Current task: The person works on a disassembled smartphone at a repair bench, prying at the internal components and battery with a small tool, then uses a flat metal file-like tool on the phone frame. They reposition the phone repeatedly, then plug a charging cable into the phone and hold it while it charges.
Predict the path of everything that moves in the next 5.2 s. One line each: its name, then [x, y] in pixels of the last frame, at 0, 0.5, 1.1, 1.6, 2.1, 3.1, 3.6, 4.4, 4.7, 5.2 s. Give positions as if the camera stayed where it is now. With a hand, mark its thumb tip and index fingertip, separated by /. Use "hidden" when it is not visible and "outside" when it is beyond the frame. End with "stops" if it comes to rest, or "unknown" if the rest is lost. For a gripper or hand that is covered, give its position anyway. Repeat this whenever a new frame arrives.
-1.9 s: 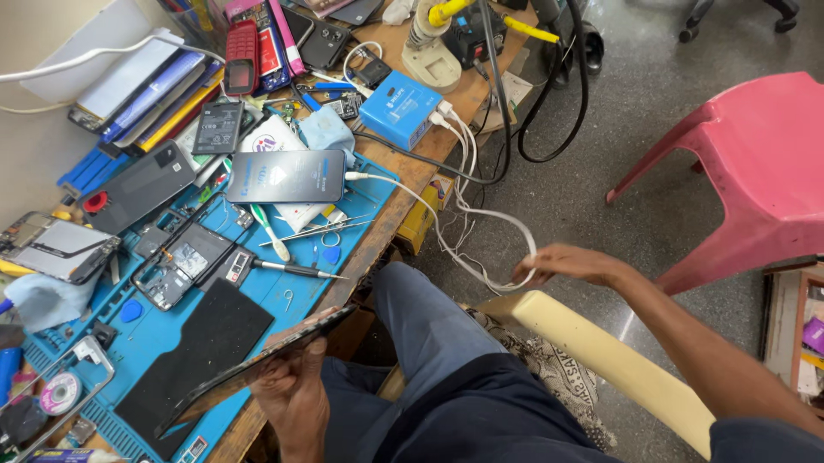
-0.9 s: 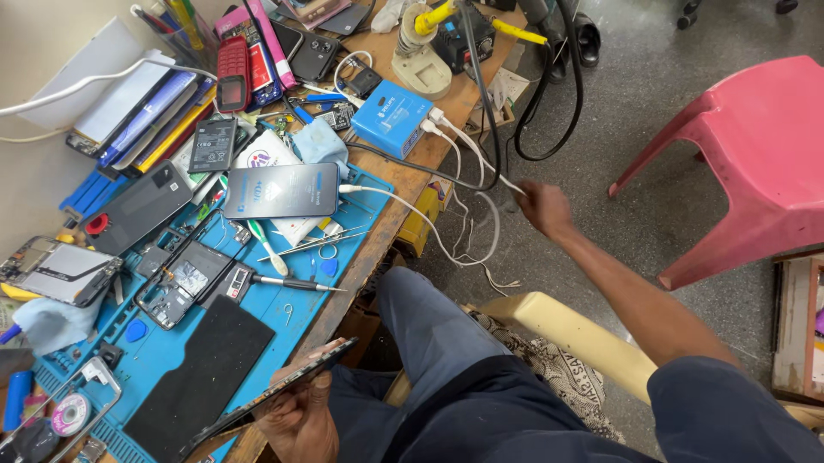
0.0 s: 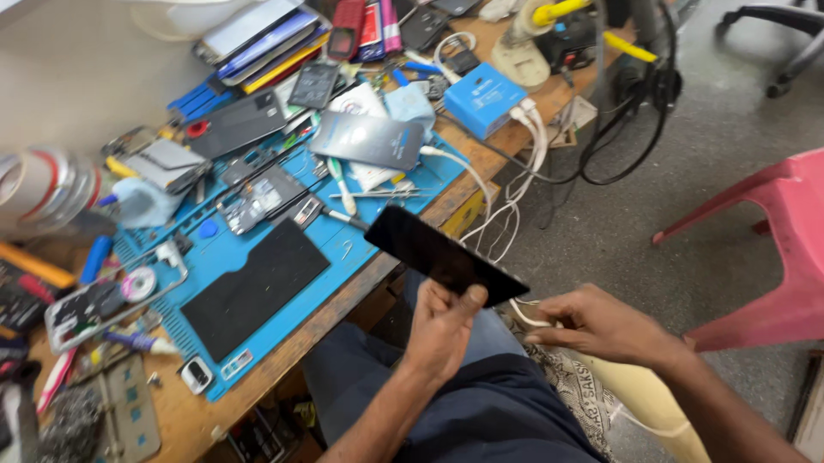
black smartphone with open back: [444, 256] [368, 256] [230, 378] outside outside outside outside [503, 345] [527, 352] [594, 437]
white charging cable: [507, 251] [525, 277] [521, 261] [549, 360] [601, 444] [603, 462] [603, 449] [601, 335] [606, 316] [635, 331]
left hand: [478, 288]/[473, 273] [401, 295]/[393, 293] [270, 387]/[268, 375] outside outside outside outside [534, 387]/[523, 362] [531, 373]/[519, 340] outside
right hand: [536, 339]/[540, 332] [693, 250]/[685, 233] [488, 300]/[458, 266] [473, 370]/[440, 356] outside outside outside [546, 394]/[531, 370] [552, 381]/[536, 358] [590, 386]/[593, 381]

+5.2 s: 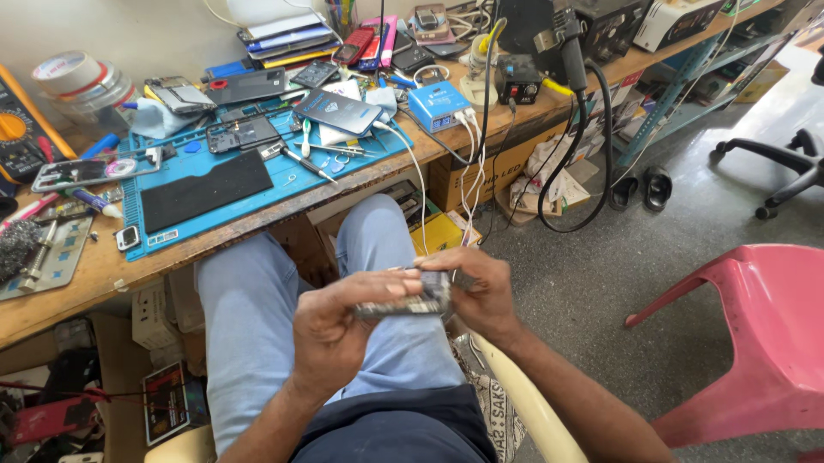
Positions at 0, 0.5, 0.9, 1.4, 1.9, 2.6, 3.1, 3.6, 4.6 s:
black smartphone with open back: [402, 293] [424, 313] [420, 318] [419, 326] [425, 351] [436, 294] [406, 219] [391, 233] [388, 243]
white charging cable: [469, 231] [457, 203] [451, 211] [462, 211] [459, 218] [459, 215] [461, 227] [461, 242] [457, 240]
left hand: [392, 304]/[395, 290] [397, 316]/[397, 311] [406, 347]/[403, 336] [404, 341]/[403, 338] [405, 371]/[409, 368] [393, 281]/[393, 269] [402, 276]/[386, 280] [394, 284]/[395, 279] [371, 220]/[377, 208]
right hand: [428, 282]/[426, 267] [442, 256]/[453, 265] [435, 261]/[444, 268] [425, 276]/[440, 271] [426, 288]/[435, 279] [420, 286]/[424, 268] [411, 277]/[412, 262] [403, 283]/[398, 268] [403, 289]/[399, 275]

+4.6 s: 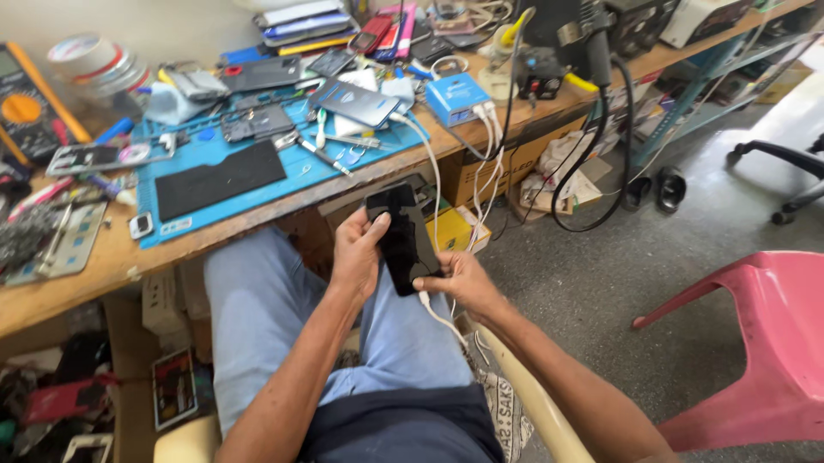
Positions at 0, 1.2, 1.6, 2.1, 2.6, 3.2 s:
white charging cable: [474, 238] [472, 234] [475, 221] [475, 232] [476, 225] [476, 225]

